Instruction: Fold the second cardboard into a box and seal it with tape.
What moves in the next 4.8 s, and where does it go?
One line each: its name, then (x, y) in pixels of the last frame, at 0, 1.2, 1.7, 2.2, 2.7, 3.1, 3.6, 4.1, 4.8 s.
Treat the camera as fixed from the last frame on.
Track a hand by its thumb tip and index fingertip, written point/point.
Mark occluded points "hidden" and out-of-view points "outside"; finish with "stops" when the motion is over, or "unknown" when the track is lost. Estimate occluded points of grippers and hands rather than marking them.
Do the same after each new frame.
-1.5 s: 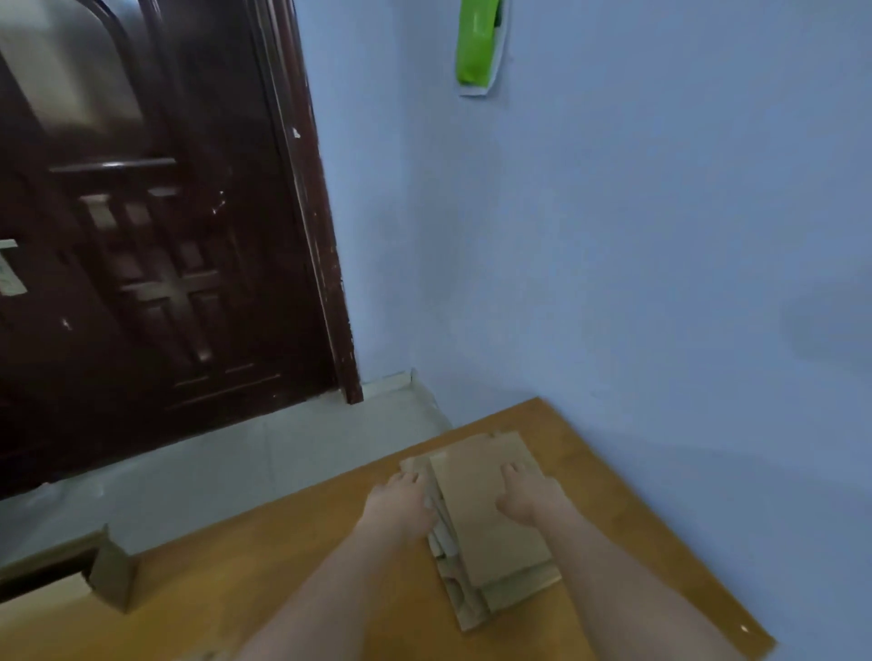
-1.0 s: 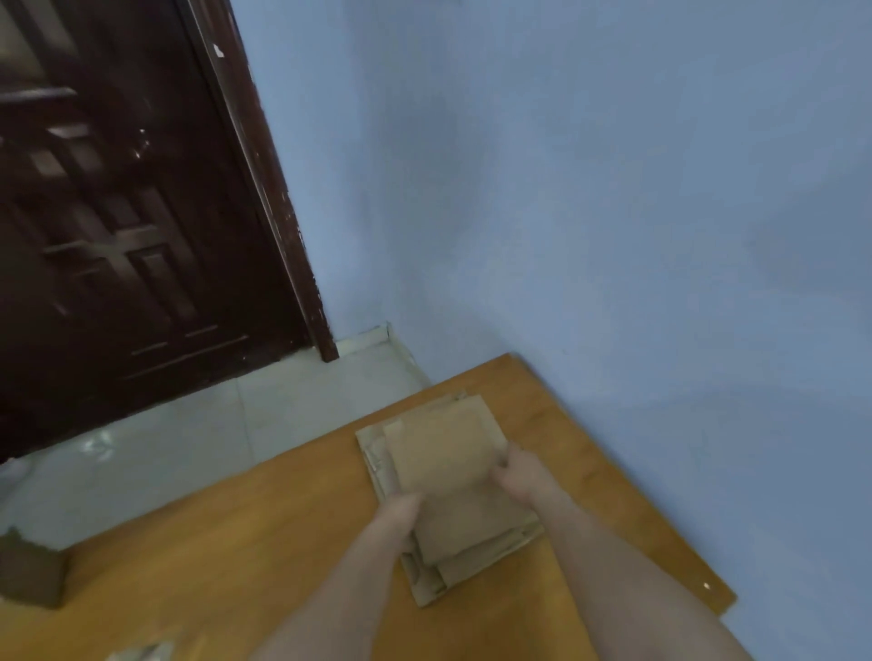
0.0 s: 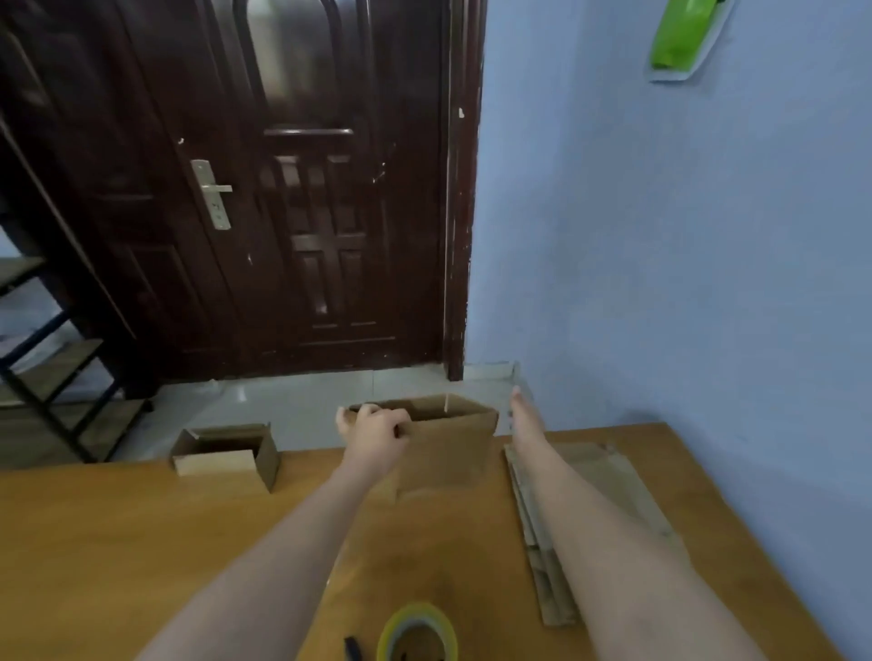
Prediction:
small brown cardboard box: (429, 444) (346, 524) (343, 525) (342, 525) (341, 535) (345, 535) stops
left hand: (403, 429)/(415, 432) (328, 524)/(343, 498) (311, 499)/(314, 481) (331, 536)/(324, 518) (330, 519)/(321, 484) (329, 513)/(334, 487) (334, 524)/(330, 491) (342, 535)/(330, 489) (341, 539)/(328, 491)
right hand: (517, 388)/(514, 404) (372, 483)/(375, 504) (383, 492)/(394, 500) (383, 494)/(404, 456) (365, 498)/(371, 480) (367, 517)/(375, 477) (351, 551)/(376, 478) (371, 550)/(375, 487) outside/(369, 638)

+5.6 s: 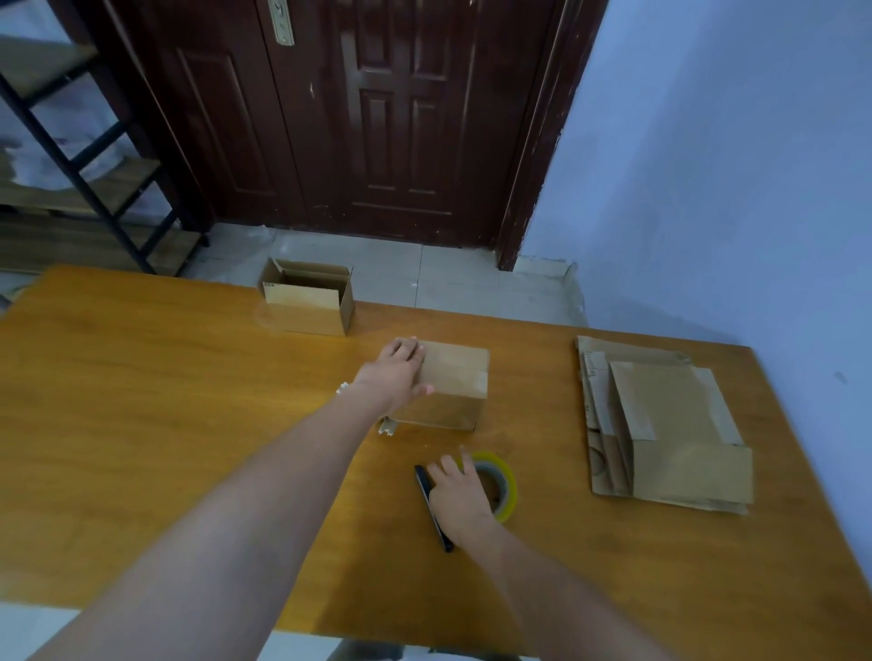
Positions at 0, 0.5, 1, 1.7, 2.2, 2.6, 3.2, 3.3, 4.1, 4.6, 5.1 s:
roll of yellowish clear tape: (484, 488) (483, 485) (470, 482) (490, 380) (466, 352) (465, 352) (449, 332) (456, 335) (511, 342) (571, 365) (549, 394)
left hand: (429, 386)/(418, 340) (429, 386)/(417, 340) (431, 384)/(419, 340) (435, 379)/(421, 337) (431, 335)/(430, 335) (436, 318)/(433, 333) (399, 329)/(409, 339) (397, 335)/(405, 341) (380, 333)/(378, 332) (388, 327)/(381, 332) (373, 345)/(380, 347)
right hand: (445, 503)/(445, 497) (448, 512)/(440, 493) (460, 449)/(444, 458) (484, 328)/(476, 339) (431, 315)/(421, 326) (428, 306)/(415, 305) (446, 339)/(453, 317) (444, 336)/(452, 310) (487, 331)/(507, 331) (519, 345)/(543, 340) (498, 378)/(527, 373)

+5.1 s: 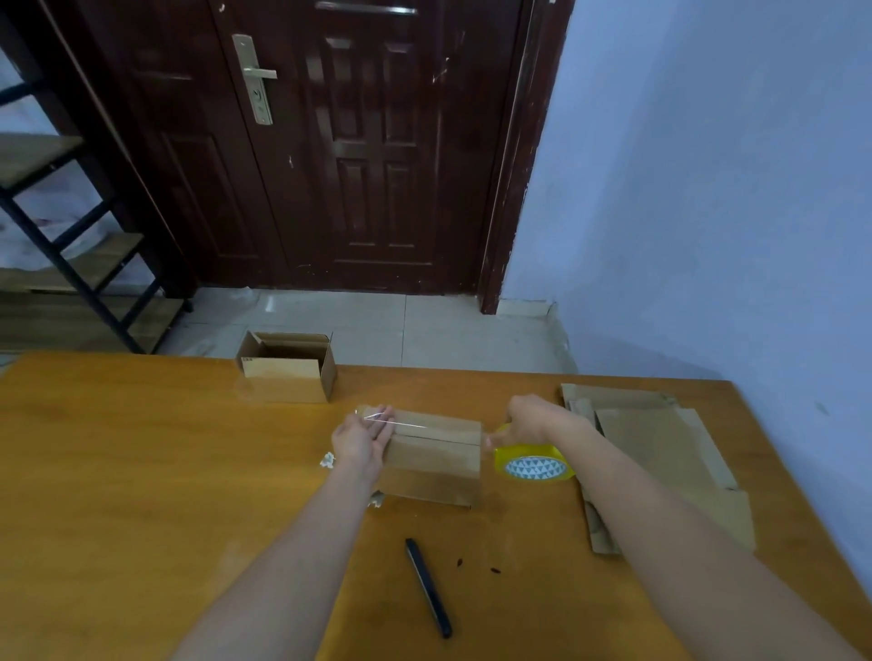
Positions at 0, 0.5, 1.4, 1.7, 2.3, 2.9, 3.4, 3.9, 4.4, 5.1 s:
roll of yellowish clear tape: (534, 457) (534, 454) (522, 470) (521, 472) (519, 471) (515, 467) (536, 495) stops
black utility knife: (428, 587) (428, 587) (428, 587) (428, 587) (428, 587) (428, 587) (428, 587) (428, 587) (457, 574) (552, 514)
left hand: (354, 417)/(362, 416) (355, 417)/(364, 416) (354, 436)/(364, 440) (370, 447)/(380, 449) (352, 418)/(350, 413) (454, 429)/(408, 392) (453, 430)/(409, 394) (456, 430)/(410, 394) (467, 440)/(500, 421) (489, 443)/(512, 453)
right hand: (482, 443)/(512, 433) (486, 436)/(512, 426) (479, 448)/(498, 426) (479, 448)/(499, 426) (478, 448)/(495, 429) (500, 441)/(509, 458) (508, 466)/(525, 460) (433, 563)/(451, 551) (460, 589)/(464, 577) (551, 527)/(546, 519)

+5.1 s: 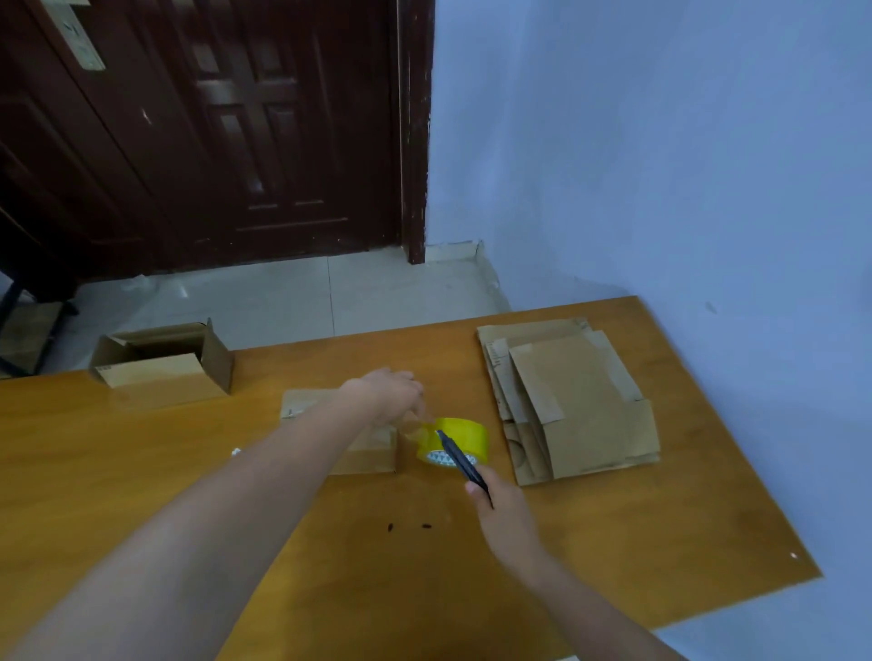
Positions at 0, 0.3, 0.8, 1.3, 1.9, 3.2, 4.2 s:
small brown cardboard box: (341, 432) (341, 432) (341, 432) (341, 432) (340, 432) (327, 433) (312, 425)
roll of yellowish clear tape: (454, 443) (454, 443) (454, 443) (454, 443) (447, 445) (451, 449) (444, 463)
black utility knife: (465, 466) (448, 459) (430, 483) (377, 554) (330, 568) stops
left hand: (398, 407)/(425, 411) (404, 404)/(431, 410) (414, 414)/(438, 415) (402, 395)/(441, 398) (382, 398)/(382, 371) (384, 467)/(384, 430) (408, 454)/(397, 443)
right hand: (465, 479)/(462, 470) (450, 462)/(457, 479) (433, 483)/(444, 492) (399, 566)/(387, 542) (426, 421)/(423, 420) (418, 426)/(420, 431) (404, 457)/(399, 458)

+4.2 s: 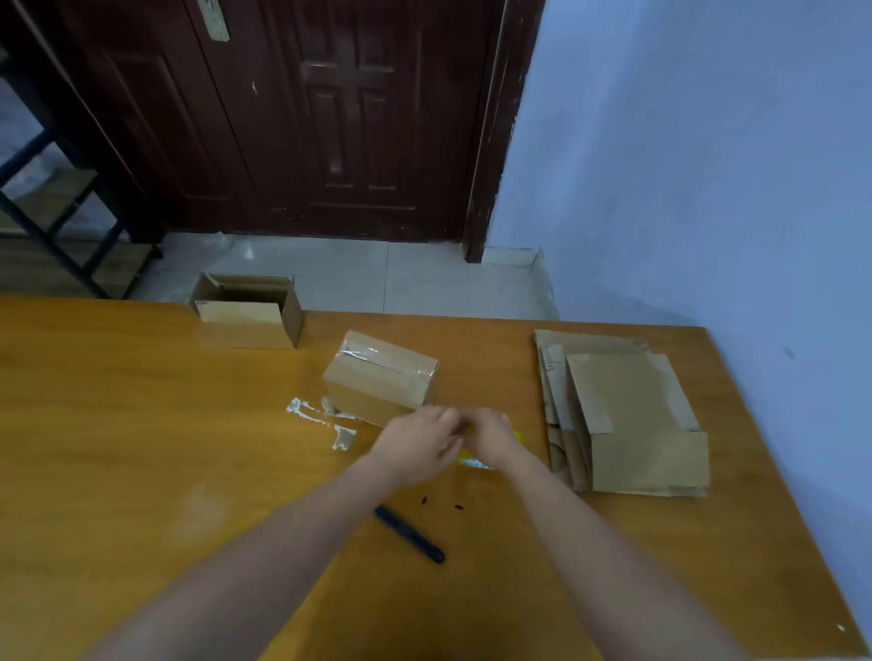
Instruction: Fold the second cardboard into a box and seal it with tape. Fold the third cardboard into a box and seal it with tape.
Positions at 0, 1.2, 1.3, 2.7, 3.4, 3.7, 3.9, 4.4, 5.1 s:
small brown cardboard box: (380, 380) (380, 380) (380, 380) (386, 384) (388, 385) (403, 329) (411, 303) (372, 314) (344, 309)
roll of yellowish clear tape: (488, 450) (475, 516) (476, 516) (469, 500) stops
left hand: (462, 430)/(451, 419) (414, 350)/(417, 360) (412, 348)/(415, 359) (377, 356)/(347, 324) (365, 350)/(352, 360) (368, 312)/(354, 286) (372, 323)/(365, 293) (354, 355)/(327, 324) (338, 339)/(305, 326)
right hand: (452, 435)/(447, 436) (414, 519)/(420, 526) (412, 519)/(420, 519) (403, 358)/(451, 352) (414, 350)/(450, 366) (475, 308)/(420, 327) (457, 288)/(441, 316) (416, 336)/(420, 309) (375, 339)/(382, 326)

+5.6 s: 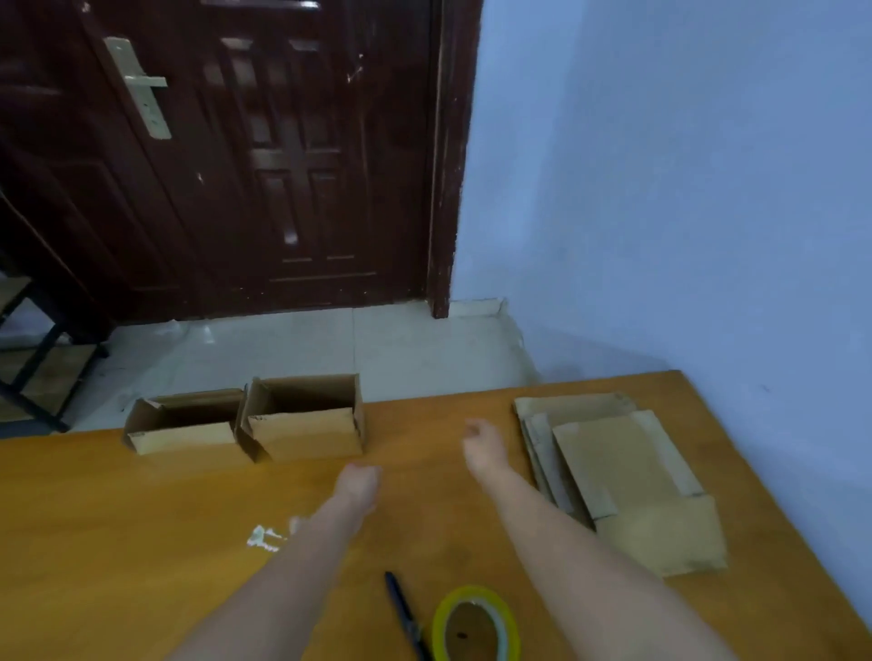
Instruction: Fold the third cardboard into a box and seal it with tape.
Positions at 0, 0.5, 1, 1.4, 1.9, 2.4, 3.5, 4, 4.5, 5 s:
small brown cardboard box: (639, 491) (626, 495) (605, 464) (510, 397) (368, 490) (366, 500) (366, 500) (370, 505) stops
left hand: (380, 470)/(370, 474) (596, 490)/(565, 486) (583, 455)/(568, 455) (481, 411)/(497, 391) (339, 482)/(354, 487) (342, 499)/(327, 529) (363, 544)/(347, 481) (345, 531)/(335, 482) (347, 507)/(323, 468) (341, 508)/(316, 461)
right hand: (470, 443)/(464, 426) (695, 480)/(733, 473) (689, 447)/(677, 457) (634, 387)/(609, 397) (391, 465)/(400, 450) (408, 456)/(408, 442) (381, 443)/(383, 468) (387, 464)/(398, 454) (398, 462)/(383, 449) (372, 482)/(390, 445)

